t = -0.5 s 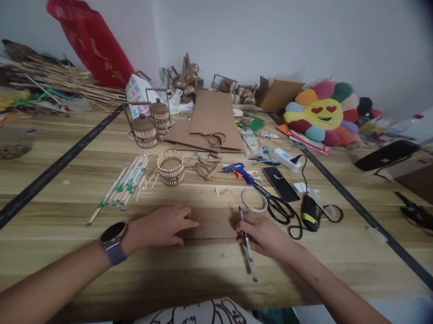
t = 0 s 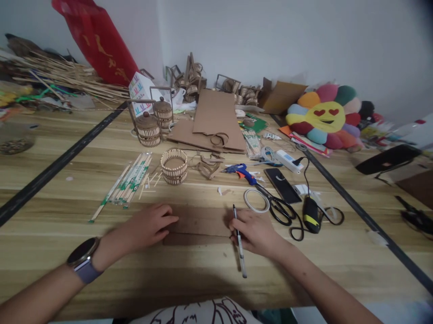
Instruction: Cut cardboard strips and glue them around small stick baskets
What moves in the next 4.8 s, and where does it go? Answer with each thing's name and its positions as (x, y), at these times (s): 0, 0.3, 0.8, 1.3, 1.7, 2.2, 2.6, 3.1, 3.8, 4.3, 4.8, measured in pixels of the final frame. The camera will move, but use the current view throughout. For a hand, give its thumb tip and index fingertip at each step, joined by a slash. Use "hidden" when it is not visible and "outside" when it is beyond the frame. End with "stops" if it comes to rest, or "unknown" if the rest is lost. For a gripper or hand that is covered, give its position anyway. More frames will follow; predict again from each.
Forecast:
black and clear pen: (239, 241) (237, 241) (237, 241) (236, 240) (236, 241) (236, 241) (248, 242) (240, 237) (221, 252) (221, 251) (210, 259)
left hand: (164, 227)/(177, 222) (158, 233)/(172, 228) (160, 235)/(172, 230) (161, 234)/(175, 231) (159, 232)/(177, 231) (169, 226)/(179, 236) (174, 228)/(194, 236) (170, 236)/(194, 234) (169, 239)/(194, 234) (170, 233)/(194, 234) (171, 232)/(186, 238)
right hand: (234, 234)/(233, 233) (231, 235)/(230, 233) (230, 235)/(230, 233) (230, 235)/(229, 233) (230, 235)/(229, 233) (231, 235)/(229, 233) (219, 234)/(213, 228) (209, 231)/(207, 233) (205, 238)/(203, 232) (207, 235)/(203, 229) (185, 249)/(177, 246)

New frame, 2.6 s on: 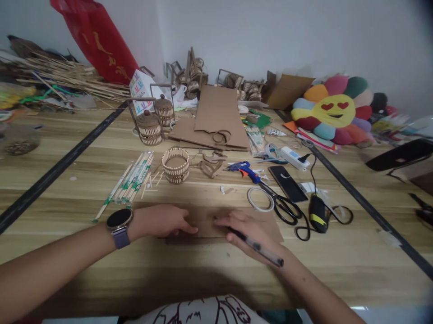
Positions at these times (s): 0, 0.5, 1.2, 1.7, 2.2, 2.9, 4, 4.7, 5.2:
black and clear pen: (252, 243) (233, 234) (219, 251) (219, 252) (202, 262) (181, 257) (192, 261) (190, 254) (292, 261)
left hand: (176, 228)/(196, 235) (173, 235)/(196, 234) (172, 239)/(197, 234) (172, 232)/(196, 234) stops
right hand: (222, 234)/(216, 228) (212, 231)/(209, 233) (208, 237)/(205, 232) (209, 234)/(205, 229) (187, 249)/(179, 246) (175, 250)/(171, 247) (183, 251)/(176, 251) (182, 248)/(176, 247) (259, 234)/(254, 235)

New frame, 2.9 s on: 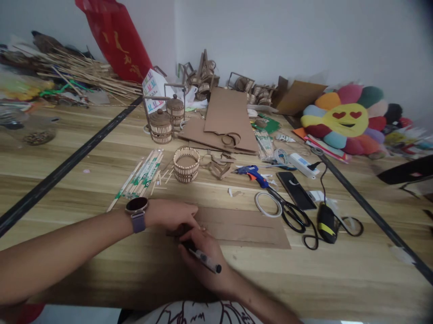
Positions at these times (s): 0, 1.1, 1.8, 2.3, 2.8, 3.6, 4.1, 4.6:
black and clear pen: (199, 255) (212, 259) (209, 252) (316, 267) (275, 256) (244, 194) (252, 180) (252, 180)
narrow cardboard strip: (216, 231) (216, 231) (216, 231) (216, 231) (219, 226) (217, 194) stops
yellow and black utility knife: (327, 223) (327, 223) (327, 223) (327, 223) (327, 223) (327, 223) (327, 223) (338, 216)
left hand: (182, 228)/(195, 235) (179, 228)/(201, 234) (180, 228)/(195, 236) (179, 229)/(202, 232) (193, 218)/(202, 215) (209, 246)/(217, 218) (199, 231)/(206, 210) (200, 230)/(207, 210)
right hand: (183, 248)/(179, 245) (191, 250)/(185, 250) (191, 247)/(185, 245) (267, 239)/(262, 239) (251, 233)/(249, 233) (240, 193)/(240, 187) (282, 196)/(276, 199) (335, 227)/(330, 225)

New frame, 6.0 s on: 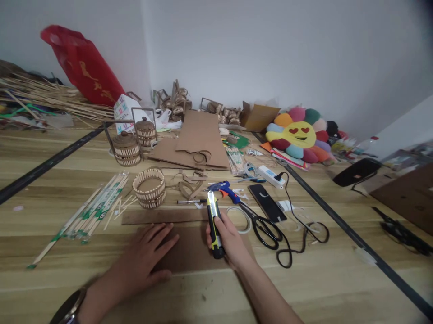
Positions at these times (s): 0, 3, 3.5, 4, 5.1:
yellow and black utility knife: (214, 225) (200, 245) stops
left hand: (170, 271)/(179, 237) (172, 267)/(171, 251) (173, 267)/(171, 249) (171, 266)/(168, 246) (169, 259)/(165, 239)

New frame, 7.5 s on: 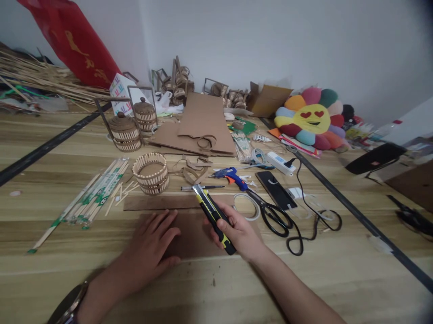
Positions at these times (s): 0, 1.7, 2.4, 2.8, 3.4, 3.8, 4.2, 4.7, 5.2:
wide rectangular cardboard piece: (193, 236) (193, 236) (193, 236) (193, 236) (193, 235) (181, 235) (176, 235) (168, 229) (167, 233)
yellow and black utility knife: (215, 219) (226, 210) (224, 213) (232, 207) (238, 204) (243, 199) (245, 199) (245, 200) (241, 203)
right hand: (217, 220)/(206, 204) (220, 206)/(217, 197) (218, 208)/(215, 197) (229, 201)/(228, 196) (236, 194)/(233, 197) (239, 190)/(238, 192) (241, 188)/(241, 192) (242, 189)/(242, 192) (239, 190)/(237, 196)

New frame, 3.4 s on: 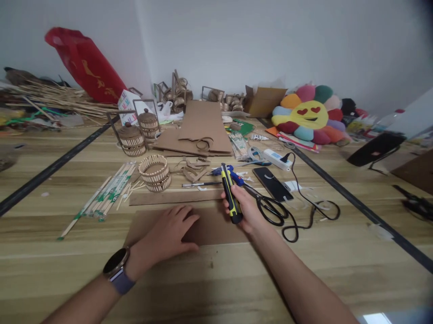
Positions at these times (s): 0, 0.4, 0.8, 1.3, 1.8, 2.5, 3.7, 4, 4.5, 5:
wide rectangular cardboard piece: (193, 226) (182, 226) (178, 226) (170, 220) (171, 225) stops
yellow and black utility knife: (231, 194) (236, 191) (238, 190) (239, 191) (235, 194) (231, 194) (225, 204) (224, 218) (202, 235) (202, 236)
left hand: (197, 246)/(198, 218) (184, 242)/(189, 216) (176, 242)/(184, 217) (170, 235)/(175, 211) (171, 242)/(180, 219) (175, 244)/(182, 219) (179, 231)/(182, 211) (178, 213)/(178, 193) (182, 216)/(182, 198) (183, 216)/(182, 199)
right hand: (228, 185)/(227, 189) (232, 182)/(233, 185) (233, 181)/(236, 185) (235, 181)/(237, 185) (231, 182)/(232, 189) (228, 185)/(230, 190) (220, 198)/(221, 197) (209, 214)/(209, 212) (199, 238)/(198, 231) (199, 238)/(199, 232)

